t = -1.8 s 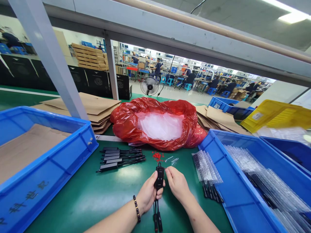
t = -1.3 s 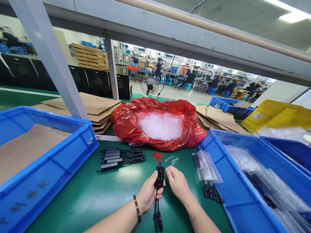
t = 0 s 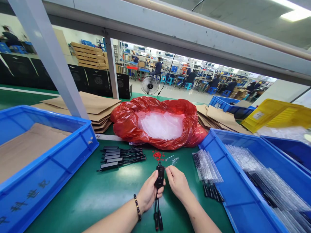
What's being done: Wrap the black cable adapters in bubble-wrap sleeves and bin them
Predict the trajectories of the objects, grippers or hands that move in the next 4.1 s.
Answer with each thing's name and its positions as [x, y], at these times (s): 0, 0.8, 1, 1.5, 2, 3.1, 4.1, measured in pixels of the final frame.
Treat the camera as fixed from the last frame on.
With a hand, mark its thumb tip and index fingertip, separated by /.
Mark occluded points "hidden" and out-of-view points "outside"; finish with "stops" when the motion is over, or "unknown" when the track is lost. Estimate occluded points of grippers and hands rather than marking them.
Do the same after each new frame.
black cable adapter: [160, 179] [159, 177] [158, 175] [159, 169] [159, 168] [170, 182] [167, 178]
left hand: [158, 170]/[162, 176] [158, 168]/[162, 176] [158, 169]/[160, 172] [164, 177]/[161, 175] [162, 176]/[161, 173] [169, 193]/[170, 191] [169, 185]/[168, 177]
right hand: [168, 168]/[167, 176] [168, 168]/[172, 179] [173, 157]/[176, 165] [184, 144]/[183, 143] [174, 133]/[172, 133] [186, 157]/[184, 161] [177, 165]/[180, 173]

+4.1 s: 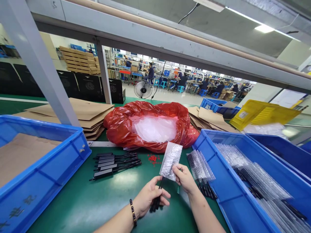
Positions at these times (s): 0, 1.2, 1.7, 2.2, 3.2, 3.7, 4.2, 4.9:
black cable adapter: [162, 181] [160, 195] [165, 186] [198, 176] hidden hidden hidden hidden
bubble-wrap sleeve: [171, 161] [162, 187] [165, 175] [193, 163] hidden hidden hidden hidden
black cable adapter: hidden hidden hidden [104, 173] [100, 176] [104, 175] [148, 174] [156, 171]
left hand: [165, 188]/[164, 180] [167, 195]/[167, 190] [164, 187]/[165, 183] [165, 190]/[164, 188] [170, 221]/[167, 226] [168, 208]/[166, 213] [157, 179]/[156, 178] [158, 177]/[159, 174]
right hand: [171, 167]/[175, 175] [164, 171]/[165, 179] [166, 174]/[168, 182] [192, 163]/[192, 163] [121, 171]/[119, 172] [130, 169]/[132, 172] [157, 186]/[163, 190] [162, 187]/[162, 194]

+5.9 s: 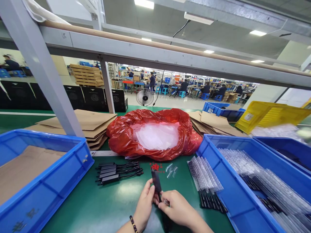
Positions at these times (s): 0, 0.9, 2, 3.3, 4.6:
black cable adapter: [156, 182] [159, 192] [153, 188] [154, 182] hidden
bubble-wrap sleeve: hidden hidden hidden [170, 144] [168, 170]
left hand: [155, 184]/[157, 179] [157, 184]/[163, 192] [155, 184]/[157, 188] [160, 192]/[160, 185] unknown
right hand: [161, 204]/[163, 211] [167, 182]/[168, 191] [168, 169]/[171, 179] [177, 145]/[176, 143] [172, 184]/[170, 182]

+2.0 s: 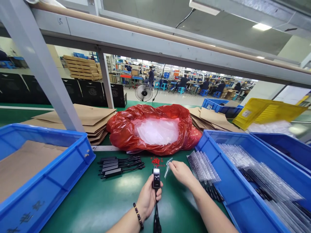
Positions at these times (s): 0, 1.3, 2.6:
bubble-wrap sleeve: hidden [171, 139] [169, 164]
left hand: [157, 177]/[159, 180] [162, 184]/[162, 178] unknown
right hand: [170, 163]/[172, 172] [178, 140]/[177, 138] [173, 177]/[171, 175]

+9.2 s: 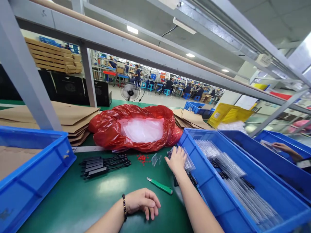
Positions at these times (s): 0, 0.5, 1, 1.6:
bunch of bubble-wrapped adapters: [184, 163] [180, 165] [174, 165] [171, 169]
left hand: [156, 206]/[160, 207] [157, 202]/[160, 202] [157, 200]/[160, 197] [156, 199]/[160, 196]
right hand: [167, 157]/[175, 147] [171, 156]/[185, 147] [166, 164]/[176, 145] [164, 173]/[168, 148]

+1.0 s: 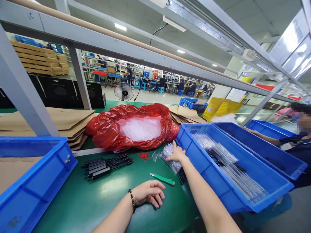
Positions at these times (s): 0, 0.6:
right hand: [167, 160]/[175, 141] [165, 168]/[167, 145]

